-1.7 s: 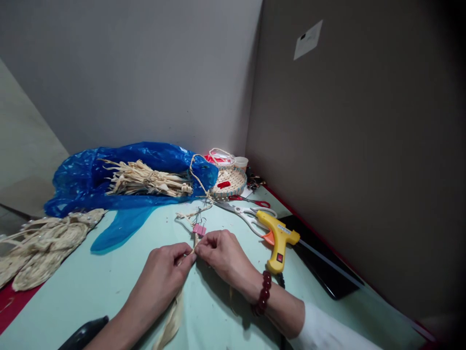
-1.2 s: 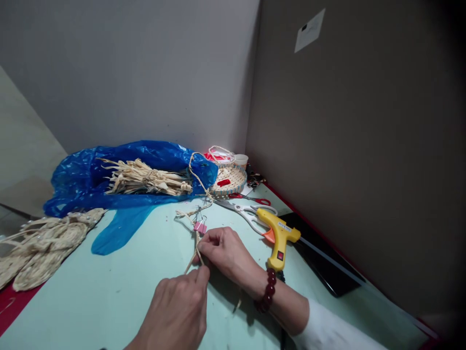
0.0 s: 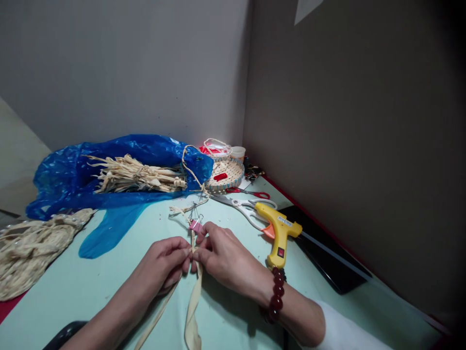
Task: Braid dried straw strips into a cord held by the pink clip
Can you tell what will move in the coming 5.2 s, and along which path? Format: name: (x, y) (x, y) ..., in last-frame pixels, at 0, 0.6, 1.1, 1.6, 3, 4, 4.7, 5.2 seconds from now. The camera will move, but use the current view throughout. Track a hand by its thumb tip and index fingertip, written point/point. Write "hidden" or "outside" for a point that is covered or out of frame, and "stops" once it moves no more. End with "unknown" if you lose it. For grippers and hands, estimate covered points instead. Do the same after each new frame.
left hand: (196, 248)/(191, 263) (195, 252)/(185, 262) (193, 247)/(184, 259) (195, 253)/(186, 267) (198, 254)/(189, 270) (195, 255)/(187, 268) (192, 259)/(180, 279) (194, 288)/(202, 290)
right hand: (198, 251)/(198, 247) (198, 259)/(197, 266) (187, 248)/(192, 255) (195, 250)/(192, 261) (201, 254)/(196, 259) unknown

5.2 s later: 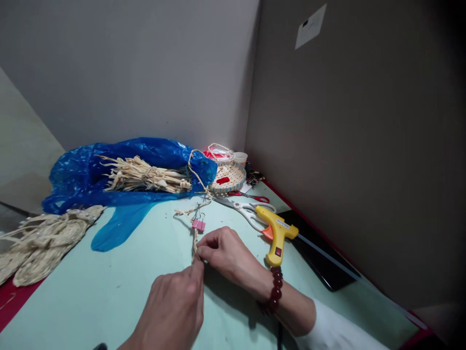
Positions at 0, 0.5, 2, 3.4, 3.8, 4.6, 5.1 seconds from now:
left hand: (198, 281)/(204, 284) (227, 297)/(213, 330) (201, 249)/(192, 264) unknown
right hand: (203, 254)/(198, 266) (204, 257)/(195, 264) (196, 290)/(190, 279) (204, 253)/(196, 260) (199, 257)/(197, 258) (208, 257)/(207, 267) (205, 289)/(201, 285)

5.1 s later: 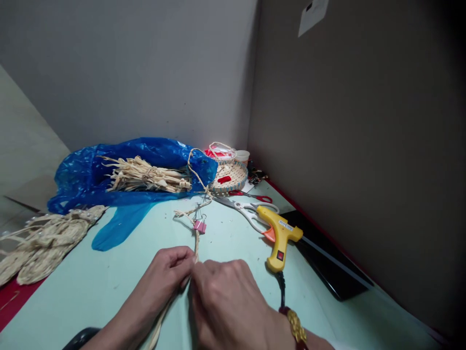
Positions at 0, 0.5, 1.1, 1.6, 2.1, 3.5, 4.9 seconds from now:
left hand: (201, 258)/(187, 274) (200, 255)/(193, 268) (197, 263)/(186, 283) (206, 288)/(202, 306) (198, 262)/(193, 275) (201, 259)/(189, 276) unknown
right hand: (201, 294)/(197, 290) (195, 257)/(198, 260) (202, 257)/(201, 268) (205, 258)/(203, 273) (203, 263)/(197, 275) (186, 301)/(194, 303) (205, 268)/(197, 289)

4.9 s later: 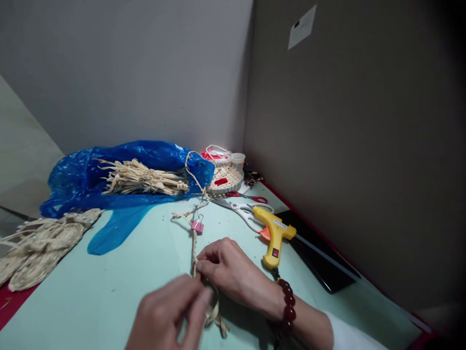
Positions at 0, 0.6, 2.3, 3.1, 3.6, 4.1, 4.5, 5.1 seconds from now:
right hand: (204, 267)/(196, 288) (205, 268)/(202, 283) (196, 263)/(194, 277) (201, 265)/(201, 274) (203, 267)/(202, 271) (205, 269)/(200, 275) (202, 269)/(190, 271) (199, 284)/(200, 289)

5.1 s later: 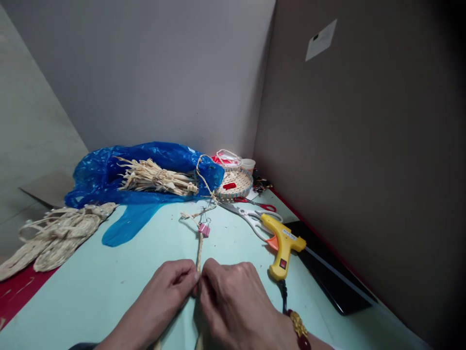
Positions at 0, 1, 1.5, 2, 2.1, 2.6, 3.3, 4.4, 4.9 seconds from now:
left hand: (204, 274)/(190, 291) (202, 277)/(197, 298) (200, 286)/(188, 317) (209, 307)/(208, 335) (204, 284)/(199, 313) (206, 272)/(200, 278) (205, 274)/(192, 292) (203, 287)/(190, 315) unknown
right hand: (205, 286)/(205, 291) (206, 279)/(202, 298) (207, 276)/(217, 297) (199, 277)/(204, 301) (201, 276)/(204, 301) (205, 278)/(203, 306) (208, 321)/(203, 313) (211, 278)/(228, 293) (200, 289)/(201, 303)

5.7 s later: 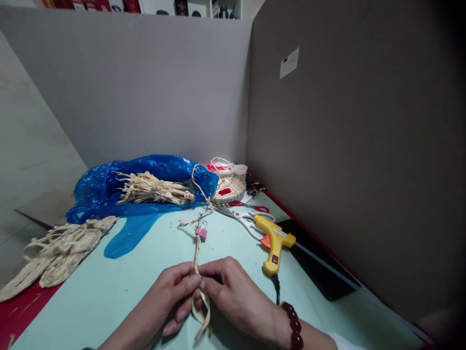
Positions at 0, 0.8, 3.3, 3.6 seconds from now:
left hand: (206, 269)/(203, 285) (203, 279)/(187, 303) (205, 279)/(198, 294) (206, 285)/(190, 304)
right hand: (202, 281)/(195, 304) (198, 313)/(196, 317) (205, 294)/(208, 313) (217, 317)/(209, 312)

